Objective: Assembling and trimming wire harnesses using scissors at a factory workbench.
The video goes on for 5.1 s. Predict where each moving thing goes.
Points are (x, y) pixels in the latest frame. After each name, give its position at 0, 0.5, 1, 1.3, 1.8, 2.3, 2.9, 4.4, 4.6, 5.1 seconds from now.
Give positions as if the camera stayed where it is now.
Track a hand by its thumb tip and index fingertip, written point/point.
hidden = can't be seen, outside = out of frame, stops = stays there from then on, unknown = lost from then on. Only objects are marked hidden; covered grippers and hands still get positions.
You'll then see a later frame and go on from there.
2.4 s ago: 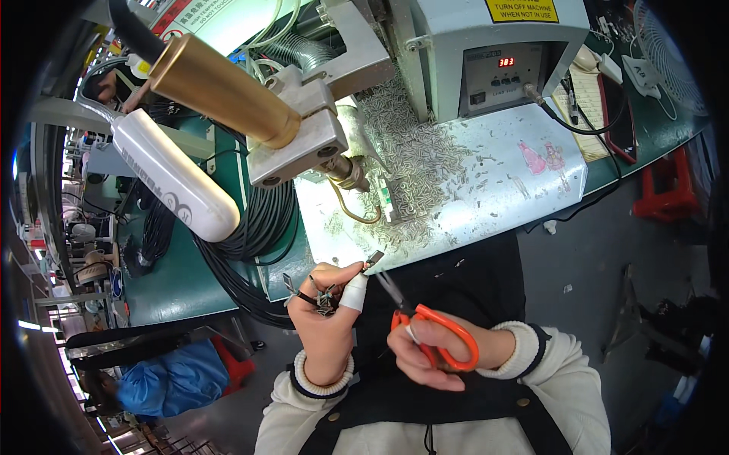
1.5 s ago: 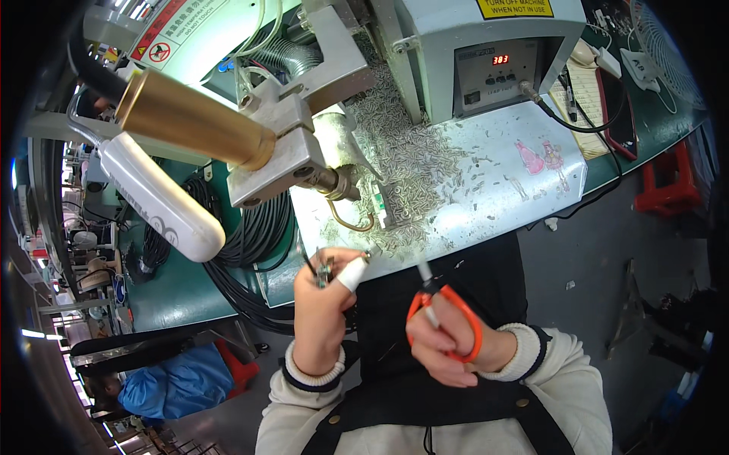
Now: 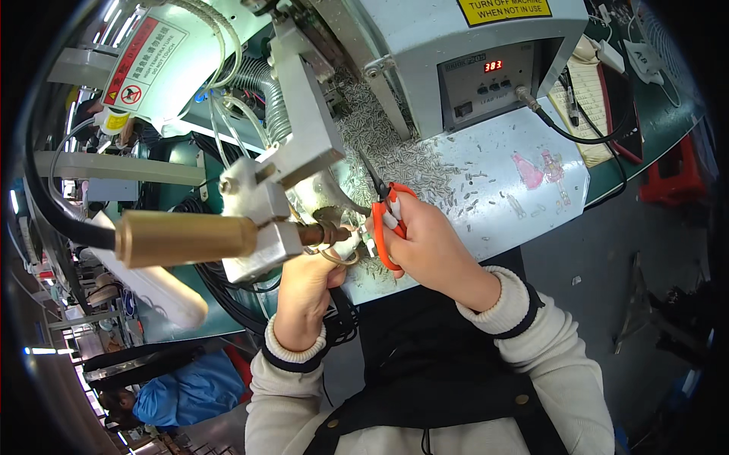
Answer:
orange-handled scissors: (385, 202) (432, 257) (411, 338) (418, 323) (426, 306) (401, 319) (422, 252) (415, 275) (403, 281) (400, 345)
bundle of black cables with metal connectors: (328, 256) (334, 297) (330, 318) (331, 325) (346, 330) (326, 320) (330, 255) (332, 297) (364, 309) (328, 326)
left hand: (347, 242)/(346, 230) (363, 292)/(368, 271) (361, 315)/(356, 316) (363, 313)/(357, 311) (369, 313)/(359, 303) (359, 312)/(351, 305) (348, 240)/(352, 231) (352, 295)/(357, 278) (375, 314)/(380, 302) (360, 315)/(355, 309)
right hand: (372, 220)/(382, 231) (421, 249)/(434, 241) (390, 304)/(390, 297) (384, 323)/(380, 313) (384, 312)/(386, 303) (382, 332)/(407, 318) (394, 263)/(411, 276) (393, 278)/(402, 266) (379, 307)/(381, 289) (385, 316)/(378, 310)

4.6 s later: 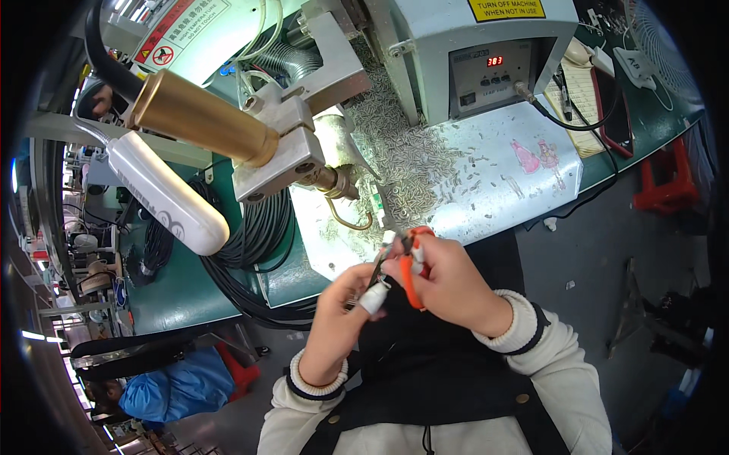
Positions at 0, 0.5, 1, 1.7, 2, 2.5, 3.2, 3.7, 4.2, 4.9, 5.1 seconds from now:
orange-handled scissors: (410, 256) (406, 319) (424, 302) (430, 262) (408, 293) (422, 266) (393, 182) (396, 185) (433, 248) (396, 178) (393, 179)
bundle of black cables with metal connectors: (370, 284) (333, 300) (354, 309) (347, 306) (337, 301) (328, 255) (336, 230) (330, 226) (325, 267) (334, 223) (338, 229)
left hand: (381, 291)/(385, 279) (366, 290)/(361, 283) (380, 296)/(372, 286) (377, 296)/(370, 288) (368, 293)/(360, 284) (357, 251)/(356, 243) (355, 214)/(354, 210) (358, 220)/(355, 217) (359, 258)/(358, 252) (355, 211)/(356, 206) (352, 213)/(348, 217)
right hand: (385, 282)/(388, 264) (391, 291)/(386, 281) (395, 288)/(394, 285) (393, 287)/(399, 285) (392, 308)/(411, 291) (403, 280)/(419, 278) (386, 201)/(389, 203) (381, 206)/(391, 210) (404, 253)/(408, 253) (384, 191)/(387, 196) (385, 193)/(385, 197)

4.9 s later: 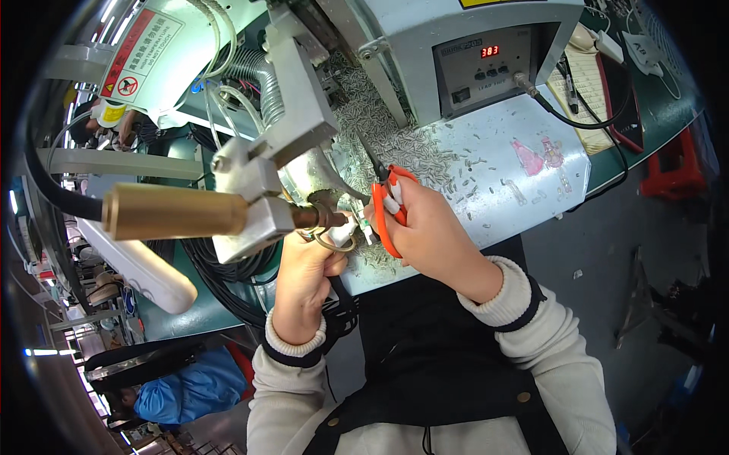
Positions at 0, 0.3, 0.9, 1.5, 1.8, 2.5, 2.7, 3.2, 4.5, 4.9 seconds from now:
orange-handled scissors: (385, 188) (382, 189) (423, 238) (413, 343) (428, 311) (411, 312) (396, 312) (425, 225) (407, 265) (428, 256)
bundle of black cables with metal connectors: (322, 239) (327, 245) (325, 289) (338, 325) (343, 333) (330, 323) (327, 321) (322, 245) (325, 290) (319, 278)
left hand: (344, 225)/(345, 219) (340, 228)/(337, 231) (349, 275)/(358, 271) (371, 311)/(367, 304) (373, 313)/(364, 307) (368, 312)/(360, 301) (363, 305)/(356, 297) (346, 234)/(350, 226) (359, 283)/(356, 275) (351, 270)/(350, 260)
right hand: (372, 203)/(377, 207) (373, 205)/(374, 208) (395, 252)/(400, 245) (398, 308)/(386, 294) (400, 308)/(390, 299) (392, 324)/(407, 306) (380, 322)/(409, 313) (392, 247)/(404, 251) (380, 271)/(389, 273) (400, 264)/(405, 265)

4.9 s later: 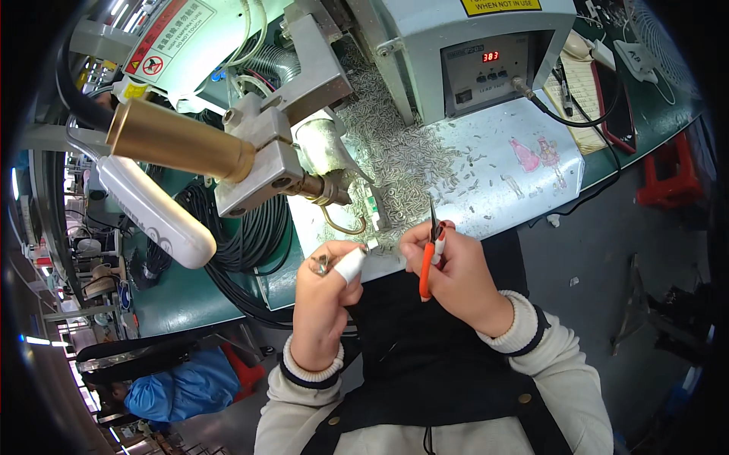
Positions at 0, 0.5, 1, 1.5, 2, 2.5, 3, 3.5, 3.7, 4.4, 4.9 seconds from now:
orange-handled scissors: (432, 243) (390, 180) (392, 184) (432, 238) (398, 324) (428, 287) (434, 303) (435, 296) (415, 302) (419, 200) (389, 189)
bundle of black cables with metal connectors: (325, 264) (328, 228) (330, 236) (339, 282) (364, 316) (362, 308) (349, 318) (342, 307) (336, 309) (328, 230) (331, 236)
left hand: (356, 257)/(356, 248) (349, 213)/(351, 210) (351, 217)/(347, 216) (355, 271)/(362, 258) (396, 315)/(392, 291) (377, 311)/(381, 303) (379, 306)/(372, 300) (381, 301)/(375, 287) (375, 301)/(368, 290) (352, 219)/(352, 214) (347, 215)/(349, 215)
right hand: (405, 251)/(409, 253) (378, 197)/(385, 201) (378, 200)/(384, 207) (407, 248)/(411, 249) (397, 319)/(388, 308) (398, 303)/(394, 292) (398, 307)/(394, 292) (397, 295)/(402, 290) (394, 313)/(412, 296) (393, 216)/(403, 220) (378, 203)/(384, 205)

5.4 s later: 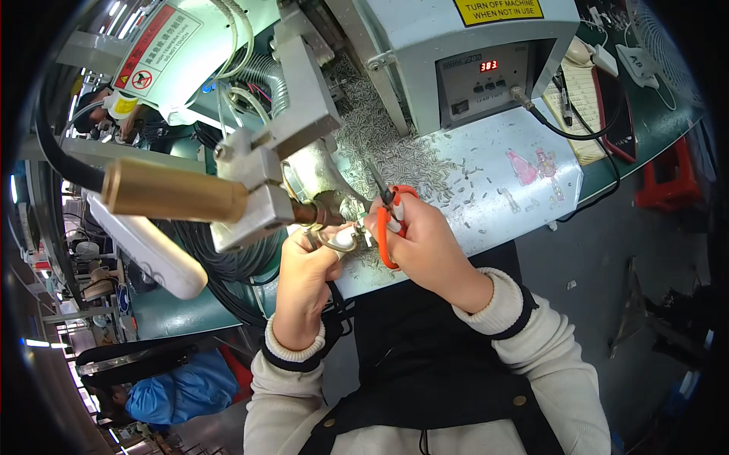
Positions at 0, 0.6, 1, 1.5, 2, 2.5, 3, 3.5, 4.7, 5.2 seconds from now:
orange-handled scissors: (388, 205) (427, 271) (465, 286) (492, 257) (516, 270) (440, 314) (417, 355) (420, 326) (396, 321) (413, 206)
bundle of black cables with metal connectors: (323, 242) (334, 317) (340, 314) (374, 315) (397, 301) (378, 335) (351, 333) (366, 336) (333, 332) (330, 239)
left hand: (345, 235)/(345, 233) (355, 305)/(360, 291) (319, 298)/(324, 282) (395, 336)/(402, 332) (407, 302)/(409, 298) (382, 341)/(391, 336) (366, 328)/(367, 313) (383, 331)/(376, 323) (363, 313)/(355, 306) (347, 226)/(351, 223)
right hand: (373, 220)/(381, 223) (390, 286)/(393, 288) (421, 278)/(427, 275) (466, 260)/(471, 264) (487, 264)/(487, 273) (403, 321)/(398, 316) (398, 318)/(388, 313) (391, 319)/(394, 313) (380, 331)/(405, 320) (389, 223)/(401, 230)

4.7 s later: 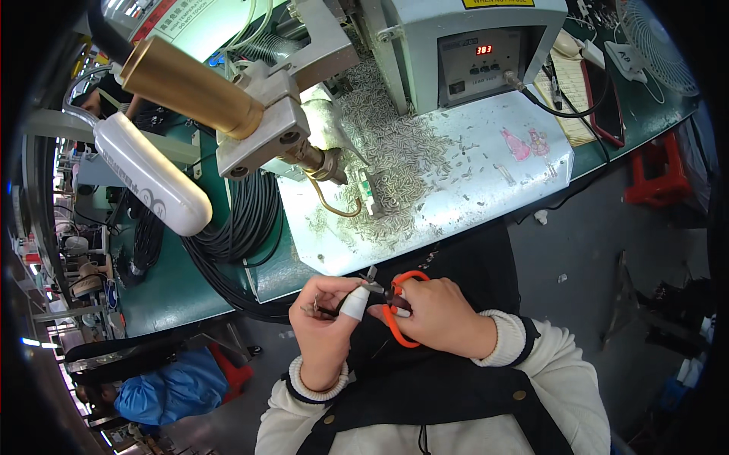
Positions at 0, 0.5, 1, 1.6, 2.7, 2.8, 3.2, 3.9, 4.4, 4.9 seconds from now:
orange-handled scissors: (394, 300) (411, 180) (383, 170) (393, 179) (383, 168) (383, 168) (381, 172) (399, 225) (422, 234) (389, 304)
bundle of black cables with metal connectors: (330, 311) (327, 216) (324, 222) (318, 222) (322, 215) (322, 215) (325, 222) (323, 263) (339, 282) (359, 292)
left hand: (361, 290)/(354, 282) (345, 201)/(349, 199) (344, 209)/(341, 204) (347, 219)/(345, 211) (342, 201)/(341, 202) (342, 202)/(340, 203) (341, 208)/(331, 217) (349, 258)/(351, 243) (354, 278)/(367, 266) (377, 281)/(392, 273)
right hand: (378, 311)/(403, 300) (388, 196)/(399, 204) (370, 187)/(371, 197) (374, 193)/(382, 201) (368, 181)/(380, 189) (368, 181)/(379, 189) (373, 187)/(374, 191) (376, 234)/(388, 233) (387, 241)/(397, 261) (385, 271)/(388, 262)

